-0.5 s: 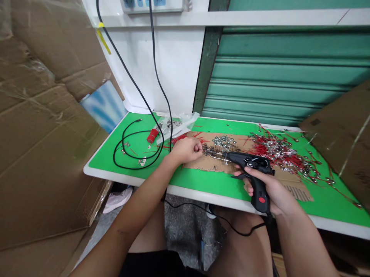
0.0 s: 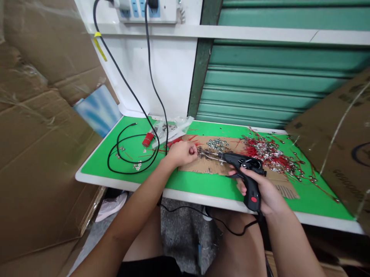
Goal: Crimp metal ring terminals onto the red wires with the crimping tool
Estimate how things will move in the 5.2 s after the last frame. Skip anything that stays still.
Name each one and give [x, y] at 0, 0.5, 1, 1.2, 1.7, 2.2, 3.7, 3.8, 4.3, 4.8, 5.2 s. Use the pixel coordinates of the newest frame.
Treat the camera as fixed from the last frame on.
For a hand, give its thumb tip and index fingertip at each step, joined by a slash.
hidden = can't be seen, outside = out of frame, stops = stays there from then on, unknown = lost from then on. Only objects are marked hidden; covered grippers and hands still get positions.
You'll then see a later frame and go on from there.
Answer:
black soldering gun: [246, 170] [284, 175] [290, 177] [292, 177] [302, 181] [295, 178] [290, 177] [290, 177] [288, 175] stops
red wire with ring terminal: [198, 151] [198, 151] [197, 150] [197, 150] [254, 152] hidden hidden hidden hidden hidden hidden
left hand: [195, 155]/[195, 155] [195, 155]/[195, 155] [194, 155]/[196, 155] [194, 154]/[196, 156] [253, 155]/[250, 156] [214, 140]/[216, 140] [210, 140]/[212, 140] [207, 142]/[210, 141] [199, 147]/[200, 149] [191, 145]/[191, 148] [199, 147]/[199, 146]
right hand: [237, 168]/[231, 167] [279, 170]/[268, 167] [291, 172]/[279, 168] [294, 171]/[280, 168] [311, 181]/[294, 170] [302, 178]/[288, 168] [297, 179]/[283, 166] [296, 180]/[284, 166] [293, 180]/[279, 167] [289, 179]/[277, 166] [290, 177]/[277, 166]

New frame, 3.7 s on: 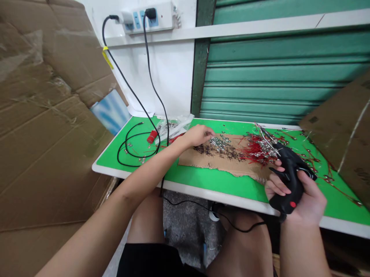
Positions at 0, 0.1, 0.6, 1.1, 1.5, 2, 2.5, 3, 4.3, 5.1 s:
black soldering gun: [290, 171] [290, 171] [287, 169] [284, 169] [285, 170] [282, 167] [254, 165] [243, 163] stops
left hand: [210, 137]/[214, 137] [207, 138]/[210, 137] [199, 143]/[200, 146] [192, 142]/[192, 145] [198, 143]/[199, 142] [197, 150]/[200, 149] [194, 151]/[195, 151] stops
right hand: [296, 173]/[284, 161] [296, 173]/[284, 161] [291, 174]/[279, 161] [287, 172]/[278, 160] [289, 171]/[278, 161] [285, 170]/[272, 162] [246, 161]/[238, 160] [232, 162]/[231, 164] [230, 163]/[228, 162] [230, 162]/[227, 162]

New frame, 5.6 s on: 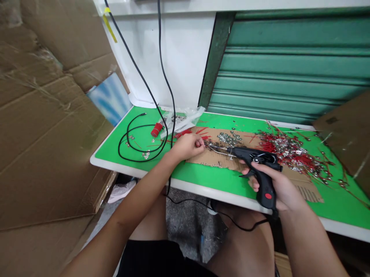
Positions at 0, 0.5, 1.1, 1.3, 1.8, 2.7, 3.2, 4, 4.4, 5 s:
black soldering gun: [260, 166] [260, 166] [259, 166] [259, 166] [260, 166] [300, 173] [319, 179] [328, 182] [343, 186] [335, 183]
red wire with ring terminal: [205, 144] [206, 144] [206, 145] [206, 144] [206, 144] [206, 145] [206, 145] [209, 143] [288, 143] hidden
left hand: [203, 147]/[202, 148] [202, 147]/[202, 148] [203, 148]/[202, 148] [203, 148]/[202, 148] [203, 148]/[202, 148] [204, 148]/[203, 148] [203, 149]/[203, 149] [207, 147]/[206, 149] [285, 149]/[280, 149] [241, 126]/[237, 123]
right hand: [247, 163]/[242, 161] [246, 163]/[241, 162] [244, 164]/[240, 163] [244, 164]/[240, 163] [245, 163]/[240, 162] [295, 166]/[282, 162] [318, 173]/[301, 168] [337, 179]/[316, 168] [356, 190]/[329, 170] [349, 186]/[326, 170]

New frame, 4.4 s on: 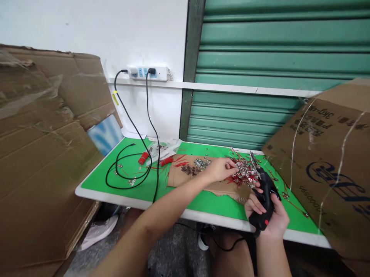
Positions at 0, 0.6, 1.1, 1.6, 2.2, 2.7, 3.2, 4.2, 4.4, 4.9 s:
black soldering gun: [266, 194] [263, 193] [261, 191] [260, 191] [258, 190] [257, 190] [257, 191] [254, 190] [254, 189] [248, 187]
left hand: [235, 170]/[234, 170] [209, 153]/[207, 150] [211, 153]/[208, 149] [187, 162]/[189, 162] [183, 165]/[187, 162] [185, 169]/[193, 167] [184, 165]/[183, 165] [185, 158]/[185, 158] [181, 166]/[182, 167] [179, 169]/[179, 169]
right hand: [269, 195]/[260, 183] [267, 193]/[259, 184] [265, 191]/[257, 183] [264, 192]/[256, 182] [259, 193]/[256, 183] [258, 192]/[251, 183] [258, 191]/[251, 182] [255, 191]/[248, 183] [255, 190]/[247, 182] [248, 189]/[242, 182]

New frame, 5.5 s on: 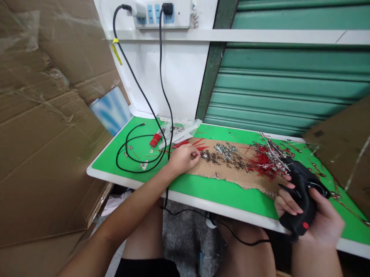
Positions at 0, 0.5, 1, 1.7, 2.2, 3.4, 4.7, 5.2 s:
black soldering gun: [302, 189] [264, 177] [252, 175] stops
right hand: [305, 190]/[289, 179] [257, 175]/[248, 171] [241, 173]/[235, 172] [238, 173]/[234, 172] stops

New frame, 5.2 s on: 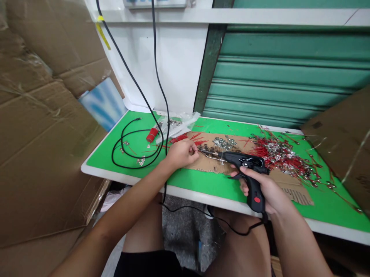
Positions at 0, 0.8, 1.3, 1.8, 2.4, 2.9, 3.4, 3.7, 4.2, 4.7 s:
black soldering gun: [250, 169] [251, 169] [253, 169] [312, 182] [326, 187] [340, 191] [333, 189] [332, 186] [331, 187] [329, 188]
bundle of red wires: [152, 135] [152, 135] [152, 135] [152, 135] [152, 135] [152, 135] [152, 135] [152, 135] [154, 133] [161, 133]
red wire with ring terminal: [198, 150] [198, 149] [198, 150] [199, 150] [198, 151] [219, 149] hidden hidden hidden hidden
left hand: [196, 153]/[195, 153] [196, 153]/[195, 153] [195, 153]/[196, 152] [195, 153]/[196, 152] [195, 154]/[196, 153] [215, 151]/[216, 153] [259, 166]/[236, 182] [152, 128]/[150, 125] [157, 137]/[154, 133] [146, 117]/[145, 120]
right hand: [236, 168]/[231, 167] [236, 167]/[232, 166] [238, 165]/[232, 165] [311, 180]/[295, 172] [332, 185]/[313, 174] [347, 190]/[323, 177] [340, 188]/[319, 175] [338, 187]/[318, 173] [335, 185]/[315, 174] [335, 185]/[314, 174]

